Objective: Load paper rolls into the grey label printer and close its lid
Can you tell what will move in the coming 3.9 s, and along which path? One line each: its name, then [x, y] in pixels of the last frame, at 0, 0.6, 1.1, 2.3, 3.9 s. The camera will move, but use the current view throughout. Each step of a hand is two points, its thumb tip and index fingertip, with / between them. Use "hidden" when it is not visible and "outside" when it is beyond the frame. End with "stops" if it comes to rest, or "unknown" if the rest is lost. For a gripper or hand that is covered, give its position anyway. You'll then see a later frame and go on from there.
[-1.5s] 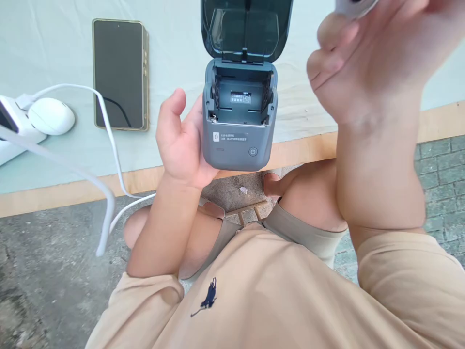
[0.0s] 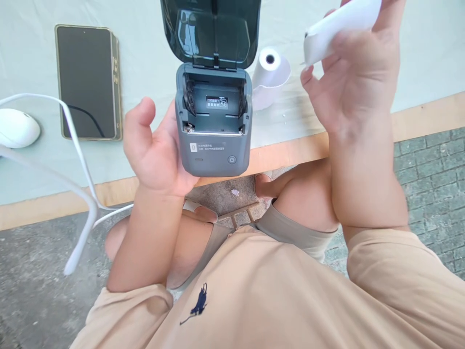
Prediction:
grey label printer: [214, 111] [214, 115] [214, 122] [216, 115] [209, 121]
thin white paper roll with wide black core: [341, 27] [288, 47] [236, 79] [220, 120] [219, 162]
left hand: [129, 79]/[211, 83] [196, 113]/[208, 97] [203, 123]/[201, 96] [213, 149]/[198, 93] [166, 117]/[187, 114]

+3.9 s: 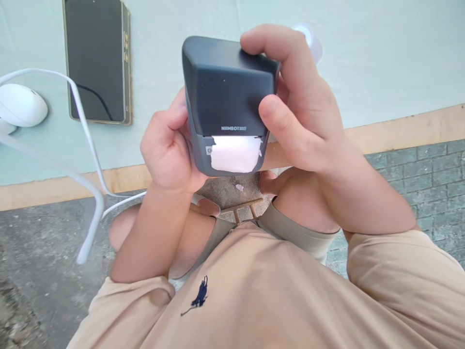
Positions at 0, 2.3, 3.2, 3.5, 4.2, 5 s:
grey label printer: [229, 107] [232, 101] [233, 109] [236, 114] [230, 108] [236, 113]
thick white paper roll with narrow core: [310, 42] [310, 42] hidden hidden [230, 92] hidden
thin white paper roll with wide black core: [235, 153] [352, 40] stops
left hand: [181, 100]/[206, 96] [199, 96]/[225, 75] [215, 110]/[216, 68] [222, 111]/[222, 66] [209, 110]/[211, 71] [221, 122]/[221, 72]
right hand: [265, 101]/[239, 49] [368, 26]/outside unknown

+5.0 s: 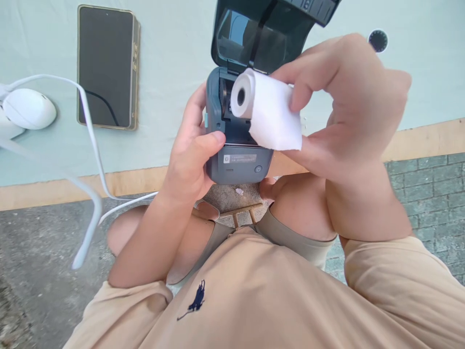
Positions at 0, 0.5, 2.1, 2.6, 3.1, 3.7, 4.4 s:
grey label printer: [238, 124] [231, 117] [236, 118] [232, 125] [232, 120] [240, 117] [235, 118]
thick white paper roll with narrow core: [262, 101] [229, 123] [241, 164] [234, 171] [234, 163] [241, 121] [390, 31]
left hand: [223, 133]/[225, 84] [211, 131]/[211, 88] [237, 171]/[206, 73] [215, 128]/[216, 93] [193, 109]/[212, 85] [211, 122]/[227, 86] [201, 115]/[206, 79]
right hand: [263, 124]/[291, 113] [248, 162]/[253, 145] [248, 141]/[244, 60] [250, 139]/[241, 67] [260, 151]/[242, 52] [298, 74]/[306, 59] [378, 27]/[327, 10]

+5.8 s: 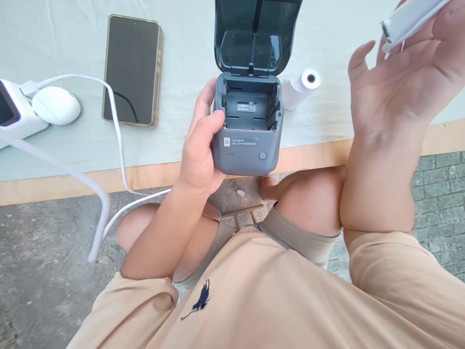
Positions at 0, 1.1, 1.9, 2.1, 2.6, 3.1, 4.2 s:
grey label printer: [248, 116] [252, 113] [257, 113] [256, 120] [259, 121] [255, 122] [254, 120]
thin white paper roll with wide black core: hidden [253, 116] [258, 120] [261, 151] [256, 161] [255, 160] [255, 146]
left hand: [218, 112]/[225, 80] [249, 132]/[233, 79] [253, 144]/[235, 82] [251, 147]/[233, 81] [232, 142]/[231, 79] [208, 97]/[247, 93] [199, 108]/[240, 110]

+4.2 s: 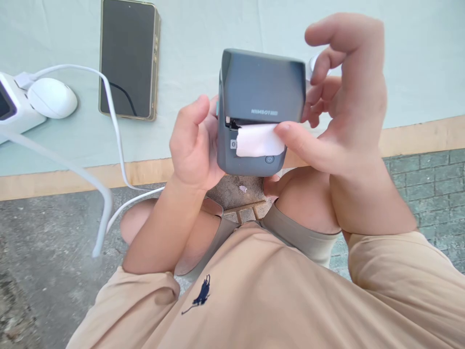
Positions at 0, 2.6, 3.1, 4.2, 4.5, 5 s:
grey label printer: [258, 111] [267, 105] [258, 105] stops
thick white paper roll with narrow core: [313, 66] [313, 66] [313, 66] [288, 77] [267, 98] [266, 116]
thin white paper roll with wide black core: [259, 140] hidden [364, 69] [403, 45] stops
left hand: [198, 99]/[242, 101] [245, 115]/[257, 80] [231, 110]/[246, 79] [243, 118]/[241, 71] [246, 119]/[241, 67] [254, 153]/[231, 68]

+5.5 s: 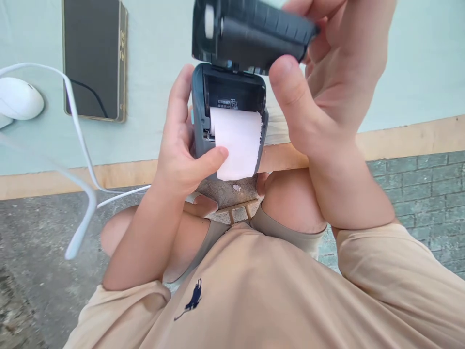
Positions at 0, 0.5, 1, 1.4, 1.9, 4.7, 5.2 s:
grey label printer: [229, 111] [230, 113] [228, 115] [231, 119] [230, 122] [226, 113] [224, 110]
thick white paper roll with narrow core: [236, 131] [235, 152] [235, 157] [235, 165] [232, 167] [228, 157] [228, 153]
left hand: [226, 160]/[199, 65] [222, 160]/[200, 70] [215, 175]/[184, 65] [194, 159]/[200, 70] [207, 154]/[199, 72] [175, 101]/[201, 62] [172, 100]/[192, 63]
right hand: [278, 53]/[263, 40] [258, 129]/[241, 108] [258, 132]/[236, 114] [255, 148]/[232, 70] [256, 148]/[236, 67] unknown

